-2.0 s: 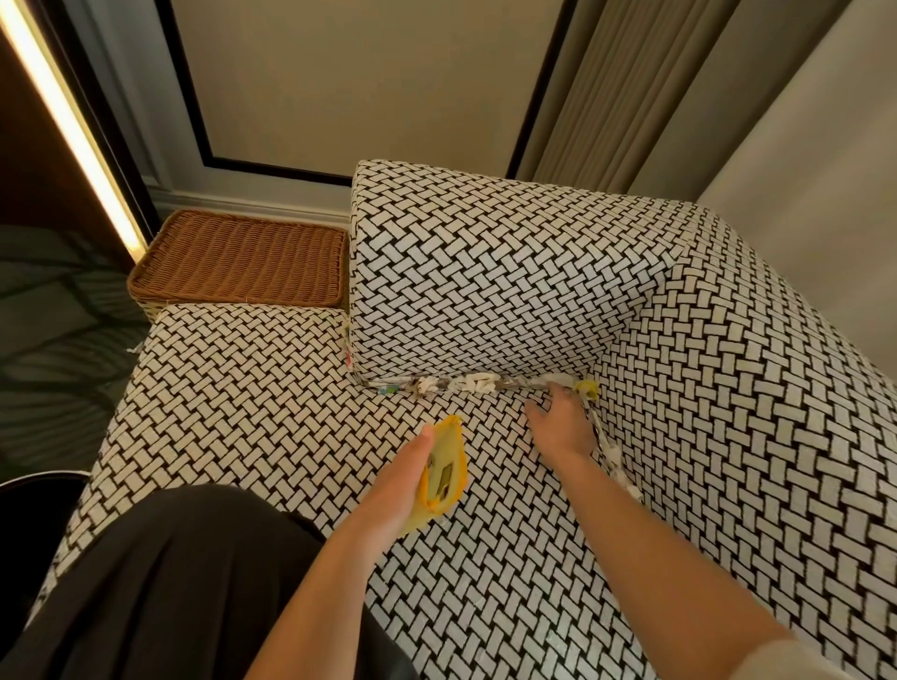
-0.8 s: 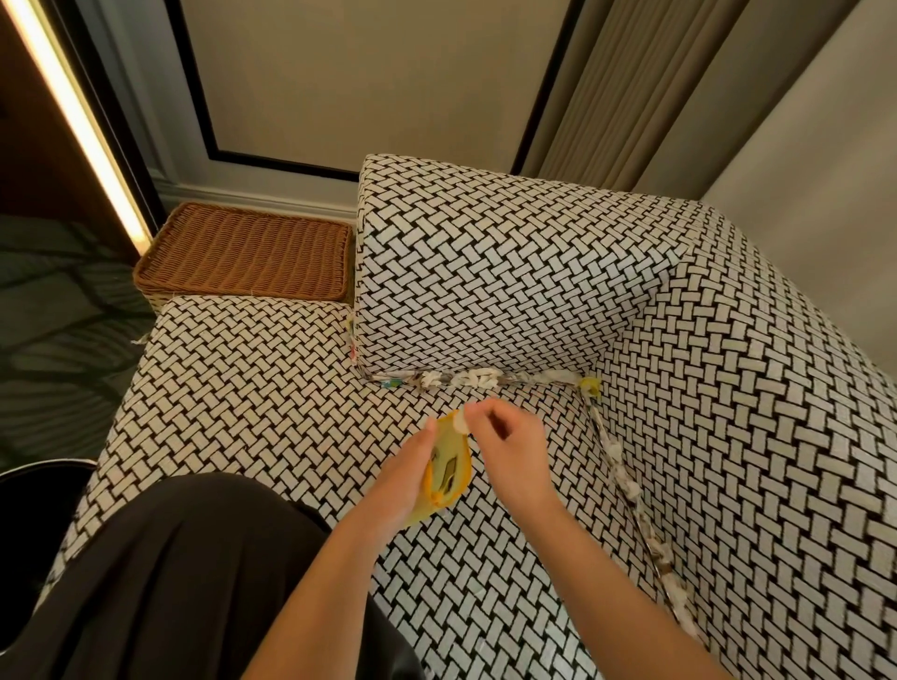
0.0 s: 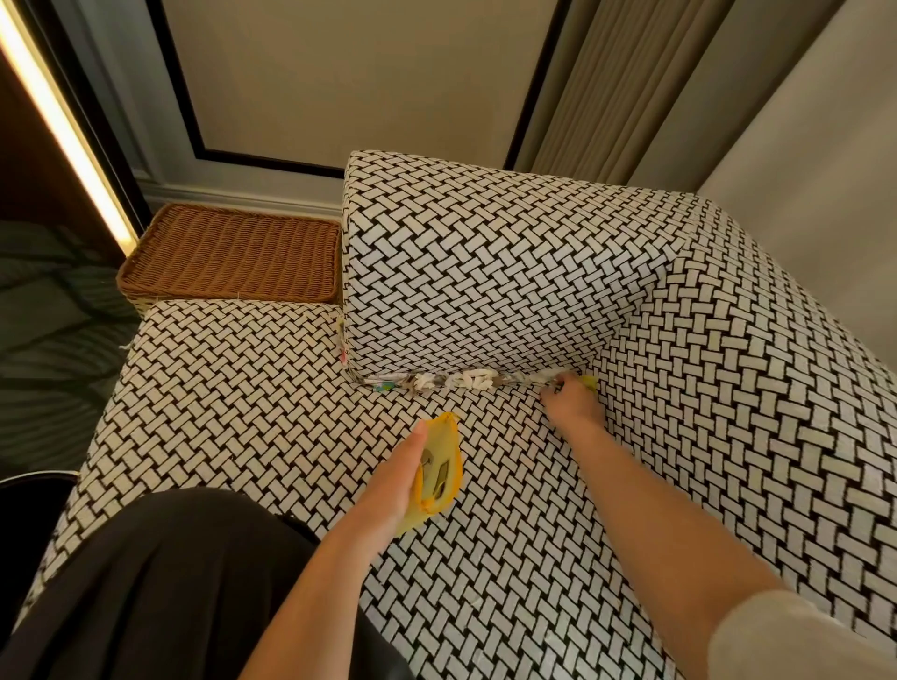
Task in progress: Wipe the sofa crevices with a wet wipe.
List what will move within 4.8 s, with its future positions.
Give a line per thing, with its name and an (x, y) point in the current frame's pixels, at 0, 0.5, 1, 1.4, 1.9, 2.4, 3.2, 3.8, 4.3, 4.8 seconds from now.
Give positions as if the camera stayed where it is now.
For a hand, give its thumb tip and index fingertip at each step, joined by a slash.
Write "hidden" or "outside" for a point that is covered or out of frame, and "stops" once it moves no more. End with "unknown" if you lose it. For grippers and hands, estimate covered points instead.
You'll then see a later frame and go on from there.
left hand: (427, 426)/(462, 459) (427, 427)/(460, 464) (427, 426)/(461, 462) (428, 424)/(462, 458) (433, 428)/(457, 453) (430, 432)/(457, 462) (431, 431)/(455, 457) (436, 431)/(460, 457) (435, 424)/(443, 442) (433, 432)/(456, 458)
right hand: (545, 386)/(555, 379) (545, 384)/(561, 386) (544, 379)/(552, 383) (548, 387)/(546, 395) (479, 443)/(465, 451) (564, 416)/(563, 391) (587, 410)/(580, 399) (458, 449)/(446, 461) (587, 412)/(588, 393) (588, 401)/(595, 386)

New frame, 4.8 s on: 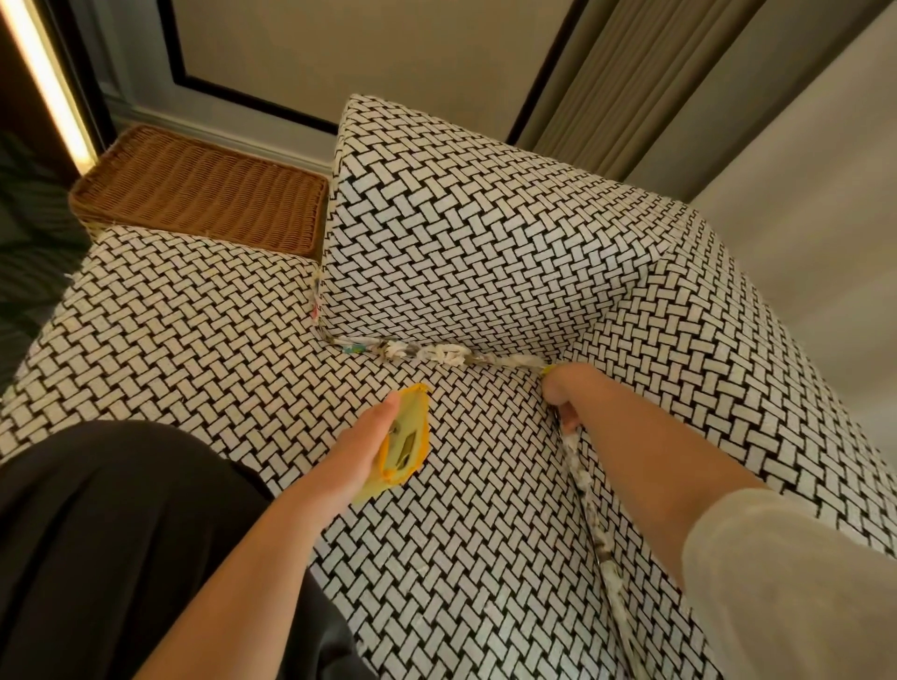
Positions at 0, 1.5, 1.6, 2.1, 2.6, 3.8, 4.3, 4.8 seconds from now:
yellow zip pouch: (401, 440) (405, 441) (406, 441) (405, 441) (405, 442) (437, 559) (431, 551) (433, 549)
left hand: (402, 396)/(421, 426) (406, 388)/(416, 417) (406, 385)/(413, 405) (407, 386)/(419, 413) (409, 394)/(419, 428) (440, 504)/(434, 500) (423, 490)/(429, 495) (426, 488)/(422, 484)
right hand: (555, 389)/(563, 376) (554, 427)/(551, 433) (549, 431)/(552, 427) (548, 424)/(551, 428) (531, 447)/(537, 433) (539, 496)/(532, 482) (511, 501)/(507, 482) (508, 488)/(509, 481)

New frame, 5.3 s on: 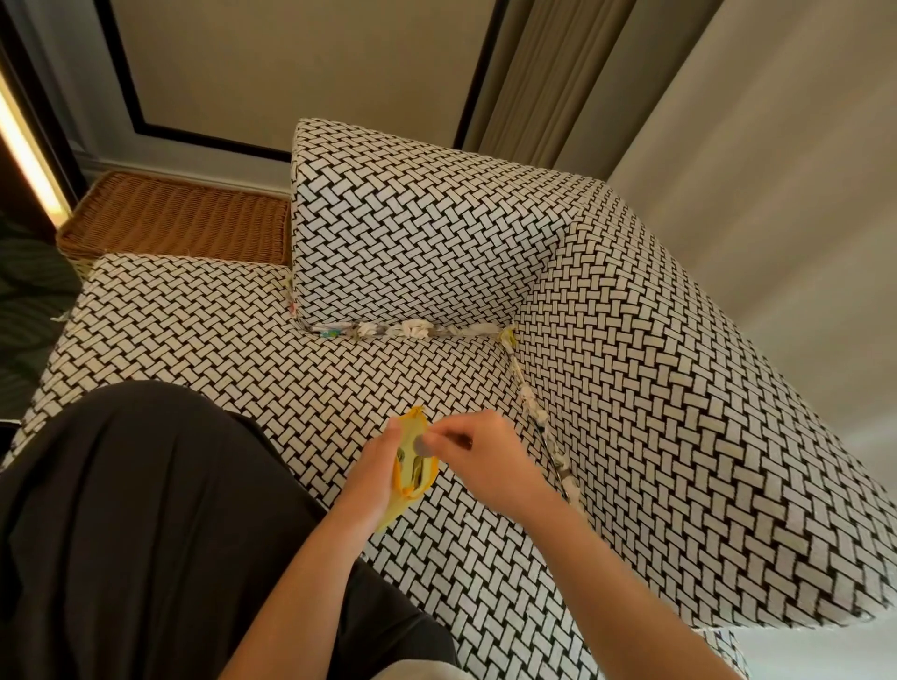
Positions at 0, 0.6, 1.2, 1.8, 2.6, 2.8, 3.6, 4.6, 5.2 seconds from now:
left hand: (400, 414)/(422, 426) (399, 415)/(401, 428) (399, 415)/(404, 429) (403, 418)/(409, 432) (403, 420)/(411, 439) (403, 419)/(413, 442) (408, 422)/(417, 438) (408, 417)/(412, 433) (409, 420)/(417, 439)
right hand: (419, 435)/(413, 455) (540, 429)/(523, 408) (543, 420)/(531, 410) (541, 429)/(523, 393) (528, 422)/(535, 406) (528, 415)/(536, 402) (455, 415)/(452, 419) (555, 448)/(552, 445) (547, 435)/(548, 430)

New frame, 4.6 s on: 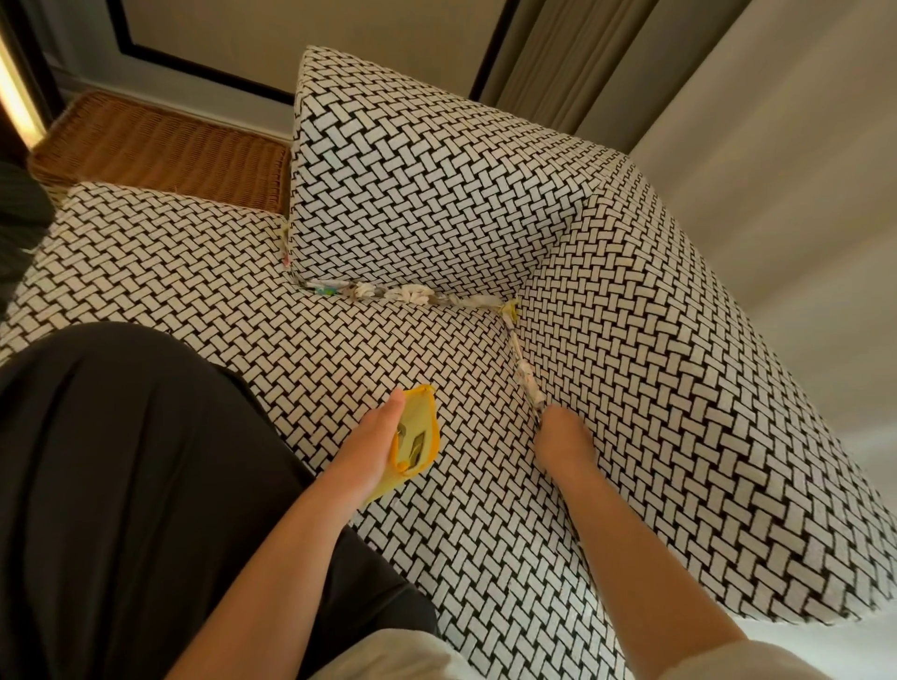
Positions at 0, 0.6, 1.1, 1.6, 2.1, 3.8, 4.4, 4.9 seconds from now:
left hand: (405, 385)/(406, 402) (406, 388)/(411, 408) (406, 388)/(427, 408) (408, 388)/(411, 402) (408, 389)/(413, 407) (377, 382)/(376, 399) (383, 382)/(383, 400) unknown
right hand: (549, 428)/(546, 425) (542, 415)/(543, 409) (427, 405)/(418, 418) (547, 435)/(550, 438) (550, 437)/(548, 437) (559, 467)/(555, 444) (569, 466)/(561, 439) unknown

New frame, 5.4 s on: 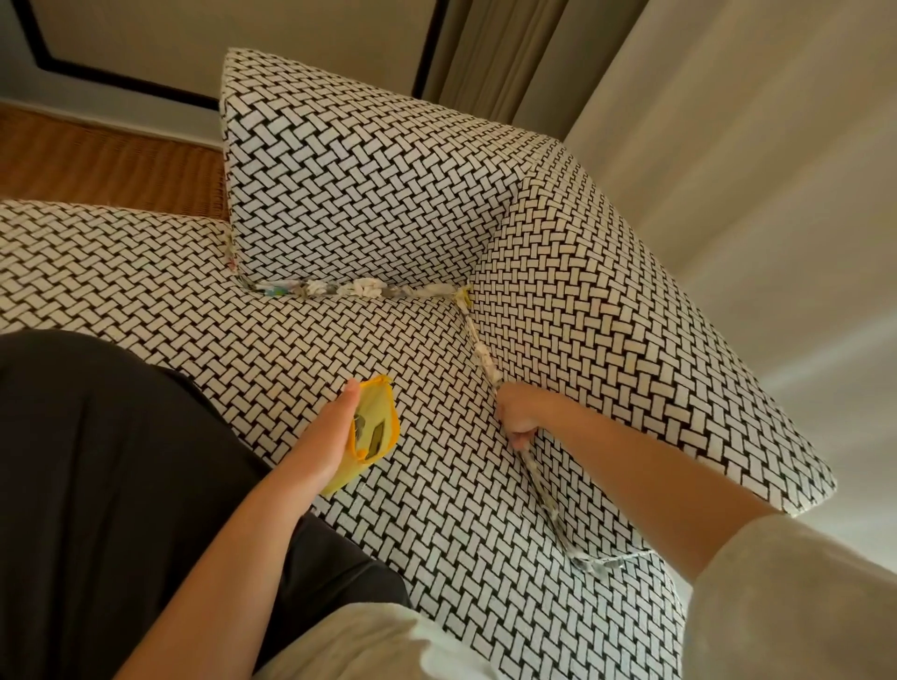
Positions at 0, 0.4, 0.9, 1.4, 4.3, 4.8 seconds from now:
left hand: (361, 377)/(358, 395) (360, 376)/(378, 398) (359, 377)/(359, 395) stops
right hand: (512, 437)/(508, 427) (396, 387)/(391, 388) (521, 438)/(508, 436) (516, 438)/(511, 434) (394, 400)/(385, 396) (517, 425)/(509, 425)

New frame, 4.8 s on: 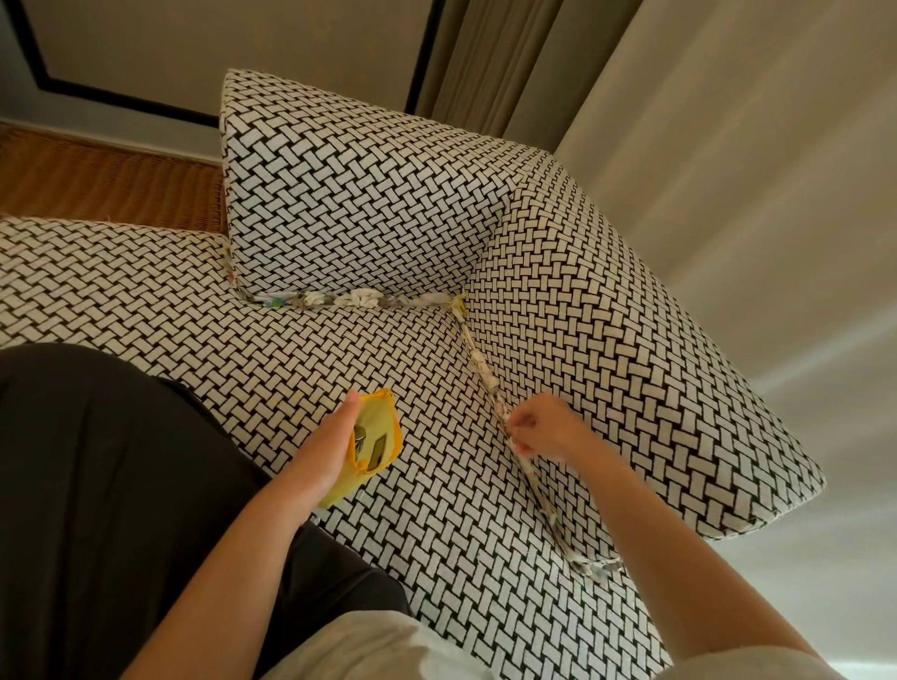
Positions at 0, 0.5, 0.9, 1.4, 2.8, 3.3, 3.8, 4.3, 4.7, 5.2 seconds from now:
yellow zip pouch: (370, 442) (370, 442) (371, 441) (370, 443) (428, 511) (494, 537) (520, 563) (501, 564) (524, 582) (497, 563)
silver coin: hidden hidden hidden hidden hidden hidden hidden (642, 553) (570, 573) hidden
left hand: (361, 387)/(362, 406) (361, 386)/(363, 407) (362, 386)/(366, 408) (361, 388)/(365, 405) (434, 447)/(455, 495) (508, 481)/(513, 514) (530, 499)/(542, 534) (514, 505)/(497, 511) (533, 522)/(550, 568) (507, 508)/(496, 510)
right hand: (514, 430)/(506, 430) (530, 473)/(515, 431) (530, 474)/(518, 461) (524, 459)/(515, 448) (439, 496)/(440, 489) (579, 576)/(575, 577) (630, 555)/(631, 547) (640, 554)/(634, 557) (570, 568)/(568, 587) (622, 571)/(616, 571)

